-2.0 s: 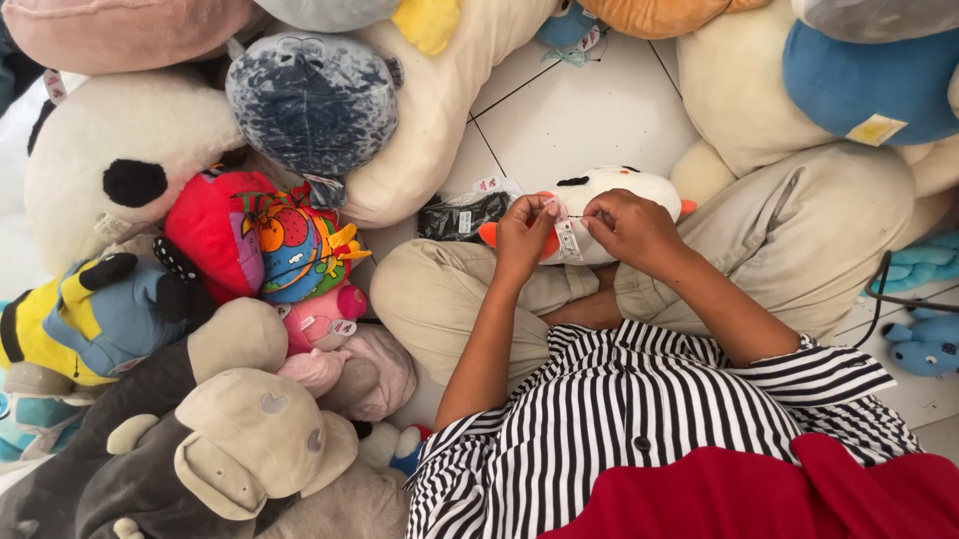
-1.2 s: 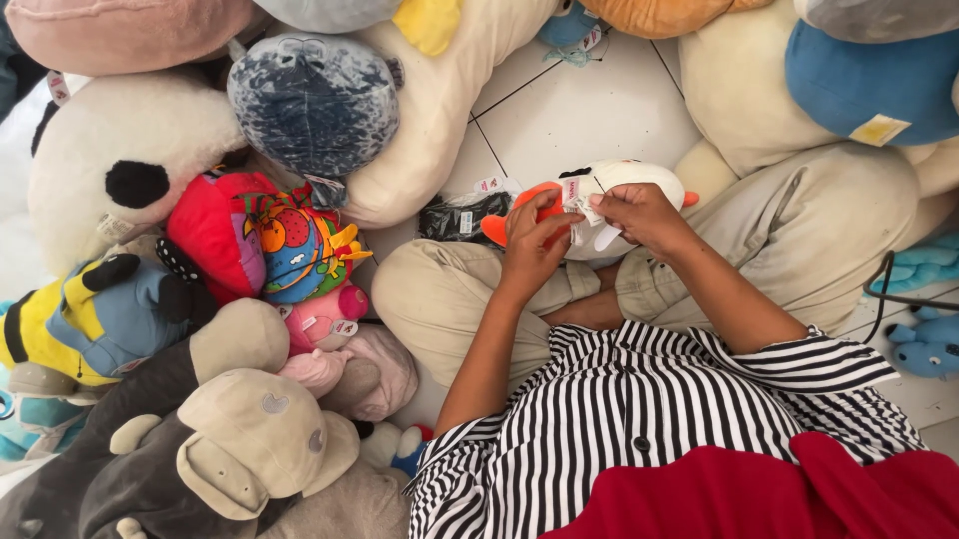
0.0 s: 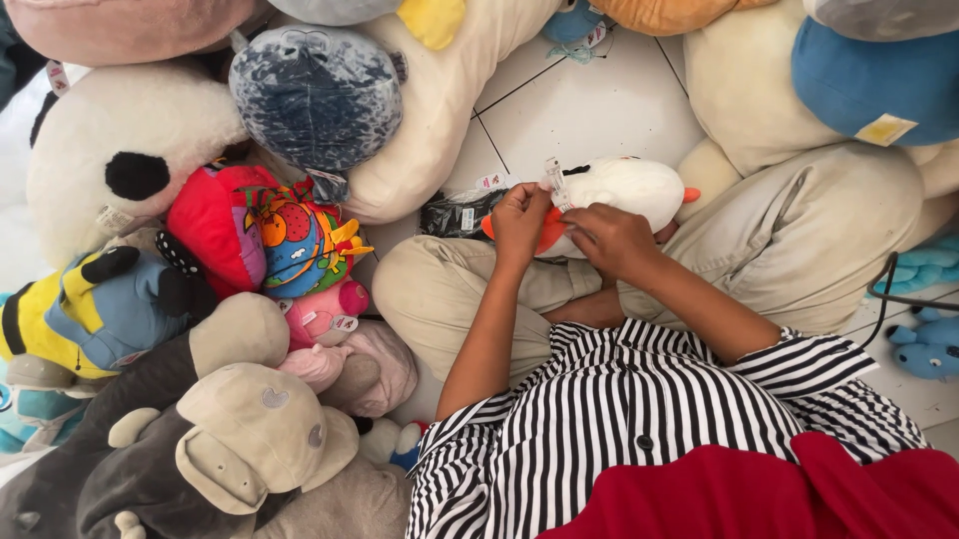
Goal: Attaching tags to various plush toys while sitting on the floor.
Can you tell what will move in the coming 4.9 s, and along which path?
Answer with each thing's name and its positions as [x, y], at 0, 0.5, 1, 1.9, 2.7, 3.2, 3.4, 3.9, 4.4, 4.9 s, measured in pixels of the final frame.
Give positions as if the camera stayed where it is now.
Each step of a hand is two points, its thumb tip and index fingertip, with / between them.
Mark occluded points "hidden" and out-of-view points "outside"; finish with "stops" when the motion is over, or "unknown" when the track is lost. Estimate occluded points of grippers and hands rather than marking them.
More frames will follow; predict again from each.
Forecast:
left hand: [545, 188]/[550, 193] [543, 216]/[546, 192] [569, 204]/[564, 205] [547, 200]/[562, 196] [554, 191]/[562, 181] [556, 196]/[555, 196] [561, 198]/[556, 198] [553, 197]/[557, 198] [566, 203]/[561, 195] [566, 206]/[565, 188]
right hand: [572, 229]/[561, 215] [593, 190]/[604, 205] [598, 188]/[598, 196] [607, 191]/[589, 180] [586, 207]/[586, 198] [596, 240]/[576, 222] [600, 214]/[586, 199] [576, 197]/[574, 192] [568, 196]/[567, 197] [567, 198]/[575, 198]

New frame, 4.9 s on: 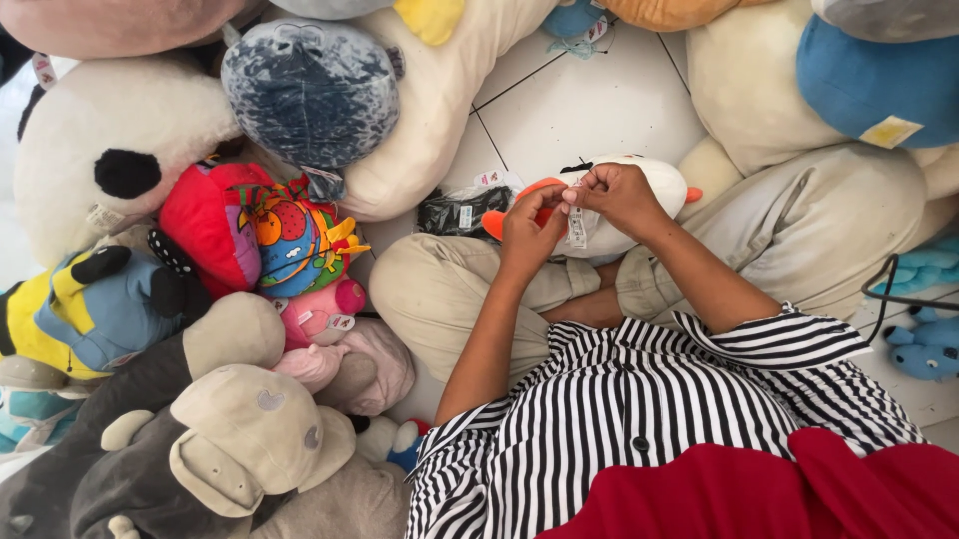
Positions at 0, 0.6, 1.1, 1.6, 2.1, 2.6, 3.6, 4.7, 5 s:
white and orange skull-faced plush toy: [601, 207] [601, 208] [601, 208] [598, 208] [568, 167] [557, 156] [576, 167] [584, 160] [583, 160]
white paper tag with black fastener: hidden [597, 222] [604, 212] [607, 207] [665, 184] [647, 193] hidden [604, 216] [599, 215]
left hand: [567, 206]/[566, 188] [566, 202]/[565, 196] [561, 196]/[561, 185] [560, 200]/[561, 193] [541, 208]/[494, 173] [518, 175]/[496, 177] [531, 195]/[573, 224] [583, 223]/[545, 165] [594, 230]/[543, 183]
right hand: [568, 198]/[576, 198] [569, 200]/[570, 196] [587, 185]/[582, 182] [601, 170]/[595, 168] [685, 146]/[672, 147] [665, 164]/[651, 167] [597, 190]/[606, 181] [625, 202]/[598, 180] [614, 186]/[594, 172]

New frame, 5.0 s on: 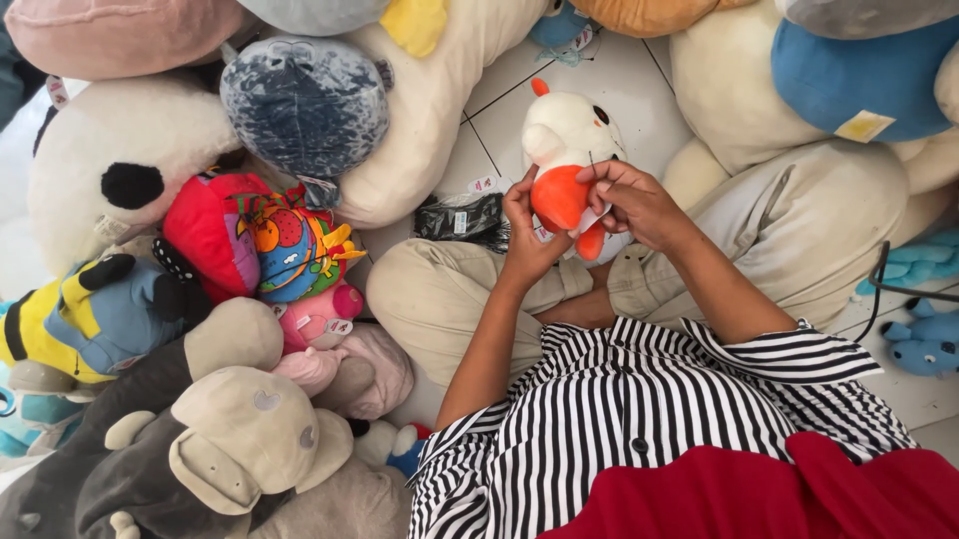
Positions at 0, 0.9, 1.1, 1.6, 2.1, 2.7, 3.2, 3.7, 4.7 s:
white and orange skull-faced plush toy: [571, 165] [576, 171] [554, 166] [542, 168] [551, 180] [580, 184] stops
white paper tag with black fastener: [589, 219] hidden hidden [616, 219] [616, 224] [615, 229] [611, 234] [608, 238] hidden
left hand: [583, 233]/[533, 188] [539, 197]/[538, 172] [520, 192]/[510, 170] [497, 200]/[507, 196] [528, 247]/[528, 217] [525, 234]/[489, 202] [585, 220]/[576, 208] [579, 218]/[574, 204] [570, 250]/[569, 254]
right hand: [603, 190]/[583, 177] [615, 159]/[610, 154] [626, 162]/[623, 161] [619, 189]/[613, 190] [591, 185]/[599, 173] [598, 213]/[600, 200] [592, 222]/[590, 203] [594, 218]/[591, 207] [658, 179]/[655, 150]

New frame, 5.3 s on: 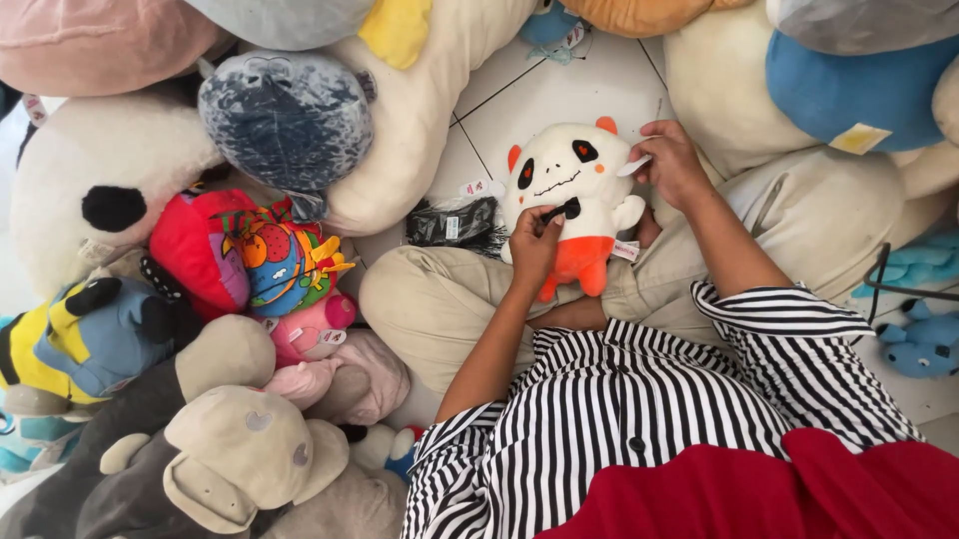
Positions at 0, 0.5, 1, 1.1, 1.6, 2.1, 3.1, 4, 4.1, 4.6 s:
white paper tag with black fastener: [634, 165] [606, 250] [609, 243] [610, 240] [611, 223] [609, 227] [603, 233] hidden hidden hidden
left hand: [558, 220]/[551, 211] [554, 230]/[545, 213] [553, 233]/[552, 238] [552, 228]/[550, 232] [553, 203]/[546, 204] [561, 204]/[555, 200] [569, 219]/[560, 198] [564, 207]/[569, 203] stops
right hand: [640, 141]/[643, 128] [587, 228]/[581, 224] [603, 217]/[590, 215] [609, 219]/[594, 216] [613, 199]/[604, 192] [603, 197]/[594, 188] [589, 210]/[582, 204] [604, 202]/[596, 203] [601, 202]/[592, 203] [608, 202]/[601, 204]

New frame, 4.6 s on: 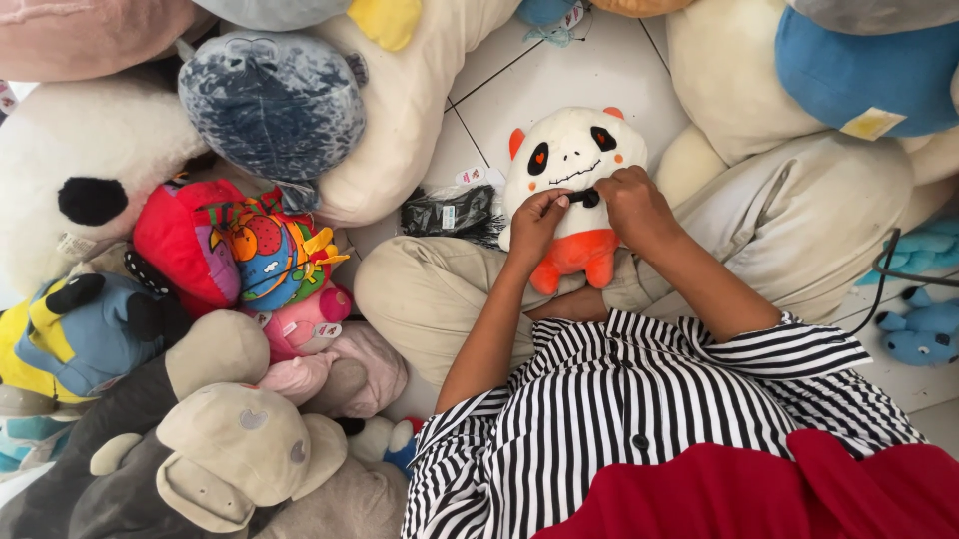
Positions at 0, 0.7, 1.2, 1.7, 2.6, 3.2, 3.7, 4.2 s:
right hand: [609, 190]/[602, 192] [607, 194]/[604, 197] [604, 197]/[601, 198] [595, 196]/[593, 194] [592, 206]/[594, 203] [602, 200]/[603, 200] stops

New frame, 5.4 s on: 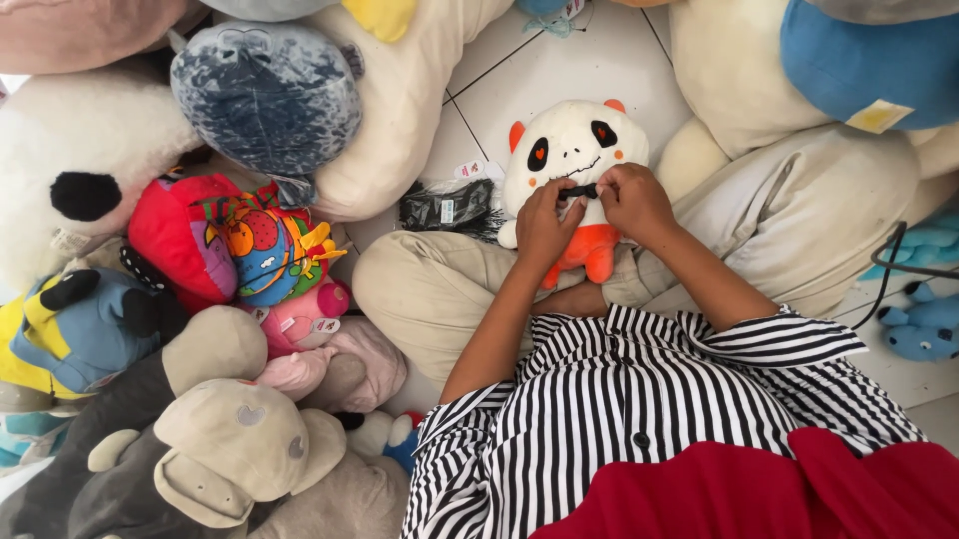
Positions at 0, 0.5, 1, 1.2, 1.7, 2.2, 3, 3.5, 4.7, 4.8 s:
right hand: [604, 188]/[603, 188] [605, 192]/[606, 194] [584, 206]/[582, 204] [589, 202]/[588, 202] [598, 192]/[599, 197] [603, 192]/[602, 195] [605, 190]/[599, 186] [596, 181]/[593, 189] stops

